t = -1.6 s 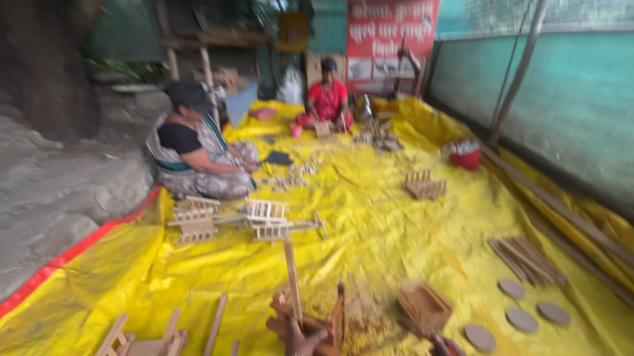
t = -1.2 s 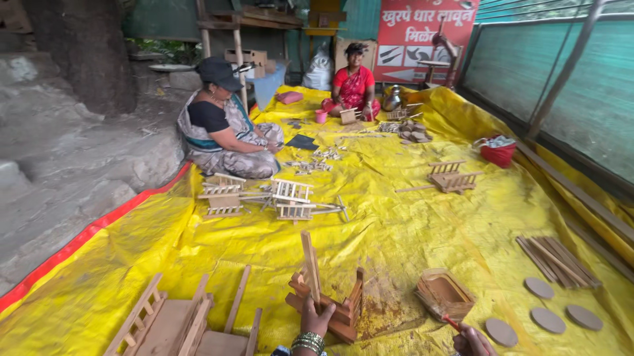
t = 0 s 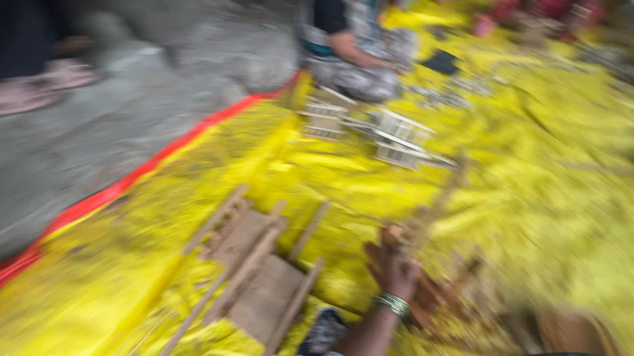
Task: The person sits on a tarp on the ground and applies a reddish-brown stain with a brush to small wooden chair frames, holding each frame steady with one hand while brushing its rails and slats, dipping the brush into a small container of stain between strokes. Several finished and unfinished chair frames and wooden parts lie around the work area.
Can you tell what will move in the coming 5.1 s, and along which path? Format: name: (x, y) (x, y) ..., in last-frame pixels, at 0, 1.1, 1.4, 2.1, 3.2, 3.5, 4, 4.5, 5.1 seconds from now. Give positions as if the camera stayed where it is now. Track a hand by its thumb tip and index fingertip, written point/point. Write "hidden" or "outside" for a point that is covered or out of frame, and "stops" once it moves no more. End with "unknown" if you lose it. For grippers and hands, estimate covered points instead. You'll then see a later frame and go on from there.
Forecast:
stained wooden frame with rails and a long pole: (431, 287) (400, 286) (407, 290) (404, 286) (411, 290) (413, 292) (404, 285) (406, 285) (407, 281)
paintbrush with red-orange handle: hidden outside outside (434, 349) (499, 332) (480, 344) (473, 350) (483, 339) (448, 345)
left hand: (418, 259)/(399, 235) (374, 248)/(381, 248) (382, 251)/(385, 251) (375, 247)/(380, 248) (385, 247)/(386, 246) (387, 250)/(387, 247) (376, 247)/(378, 247) (376, 246)/(377, 244) (368, 240)/(371, 240)
right hand: (562, 350)/(539, 337) outside outside outside outside/(504, 351) outside/(491, 355) outside outside/(488, 351) outside/(452, 353)

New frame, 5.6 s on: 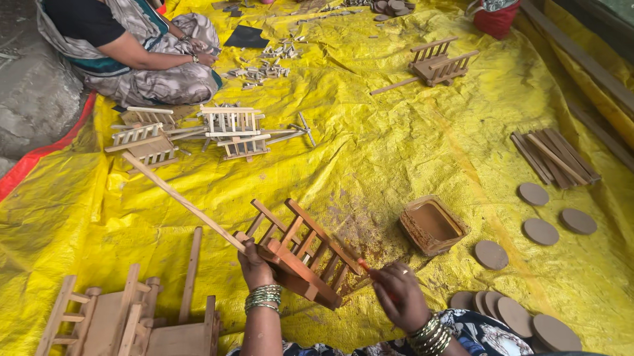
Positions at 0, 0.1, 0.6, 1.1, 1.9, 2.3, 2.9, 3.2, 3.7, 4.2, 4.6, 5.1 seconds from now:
paintbrush with red-orange handle: (362, 264) (345, 281) (367, 264) (369, 268) (362, 279) (362, 277) (373, 278) (370, 281) (357, 295) (371, 286) (362, 295) (377, 281)
left hand: (247, 240)/(251, 238) (244, 239)/(252, 238) (239, 250)/(246, 248) (239, 251)/(246, 248) (247, 251)/(252, 248) (242, 252)/(247, 249) (251, 252)/(254, 248) (256, 251)/(257, 247) (257, 251)/(259, 246) (254, 252)/(257, 247) (251, 253)/(255, 248) (241, 252)/(249, 248)
right hand: (374, 285)/(369, 273) (366, 300)/(361, 287) (376, 287)/(373, 273) (380, 290)/(375, 276) (371, 296)/(366, 284) (370, 290)/(361, 284) (388, 278)/(379, 277) (379, 285)/(373, 283) (365, 306)/(367, 293) (373, 297)/(380, 301) (370, 301)/(372, 307) (378, 300)/(381, 298)

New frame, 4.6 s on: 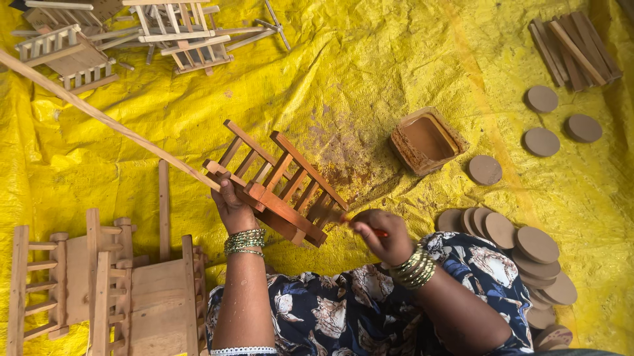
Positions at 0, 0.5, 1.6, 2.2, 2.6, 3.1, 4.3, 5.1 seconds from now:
paintbrush with red-orange handle: (347, 220) (363, 204) (364, 192) (345, 216) (352, 208) (347, 218) (341, 217) (356, 200)
left hand: (223, 182)/(228, 175) (212, 181)/(221, 175) (205, 182)/(211, 179) (212, 182)/(219, 177) stops
right hand: (356, 226)/(358, 230) (365, 223)/(367, 220) (374, 207)/(369, 207) (358, 231)/(354, 223) (363, 230)/(356, 222) (367, 233)/(359, 227) (354, 233)/(350, 224) (366, 219)/(364, 210)

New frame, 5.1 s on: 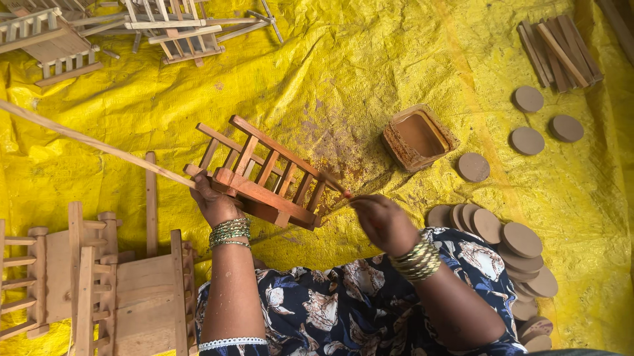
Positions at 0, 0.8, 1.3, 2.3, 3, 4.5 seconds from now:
paintbrush with red-orange handle: (348, 195) (355, 197) (345, 197) (339, 195) (365, 178) (376, 165)
left hand: (197, 175)/(206, 172) (191, 179)/(197, 175) (194, 179)/(197, 176) (185, 184)/(194, 177) (186, 180)/(197, 175) (196, 170)/(203, 165)
right hand: (358, 214)/(356, 205) (369, 204)/(360, 198) (358, 211)/(352, 202) (339, 216)/(337, 210) (384, 187)/(375, 185) (398, 166)/(391, 165)

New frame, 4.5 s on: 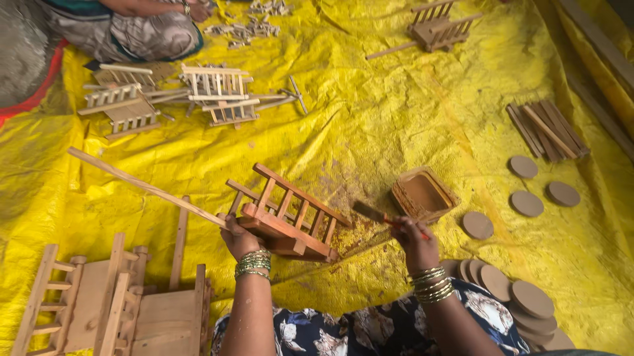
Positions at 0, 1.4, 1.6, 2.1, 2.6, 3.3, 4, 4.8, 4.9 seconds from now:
stained wooden frame with rails and a long pole: (287, 220) (293, 224) (297, 227) (302, 226) (303, 225) (304, 228) (305, 230) stops
paintbrush with red-orange handle: (386, 220) (354, 234) (349, 243) (344, 237) (364, 226) (336, 235) (343, 236) (353, 215) (359, 222)
left hand: (226, 216)/(232, 212) (245, 203)/(251, 205) (255, 205)/(253, 202) (259, 203)/(261, 199) (255, 201)/(258, 199) (260, 199)/(260, 196) (267, 201)/(263, 198) (271, 205)/(273, 201) (273, 205)/(273, 200)
right hand: (407, 222)/(400, 221) (377, 244)/(369, 237) (362, 245)/(355, 237) (350, 245)/(349, 232) (364, 245)/(362, 230) (342, 256)/(336, 245) (350, 248)/(344, 239) (362, 237)/(357, 219) (376, 237)/(366, 225)

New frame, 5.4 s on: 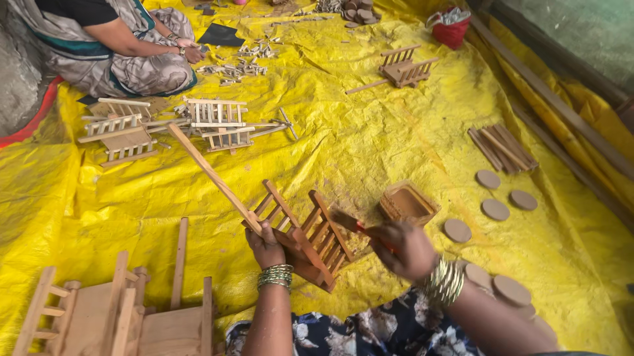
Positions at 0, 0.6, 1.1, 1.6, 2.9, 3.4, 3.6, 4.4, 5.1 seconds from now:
stained wooden frame with rails and a long pole: (304, 239) (308, 244) (306, 242) (309, 242) (297, 238) (294, 242) (291, 247) (291, 244) (266, 244)
paintbrush with red-orange handle: (361, 228) (332, 238) (343, 237) (334, 249) (334, 261) (363, 270) (346, 271) (361, 253) (364, 248)
left hand: (265, 219)/(257, 213) (279, 221)/(277, 217) (276, 220)/(271, 216) (276, 220)/(274, 218) (251, 216)/(250, 214) (250, 227)/(255, 231) (246, 235)/(247, 234) (230, 241)/(245, 242) (223, 239)/(239, 230)
right hand: (373, 237)/(364, 230) (348, 245)/(340, 237) (352, 243)/(345, 240) (355, 277)/(344, 264) (350, 272)/(343, 265) (380, 283)/(374, 277) (371, 285)/(363, 279) (383, 267)/(375, 262) (385, 269)/(380, 258)

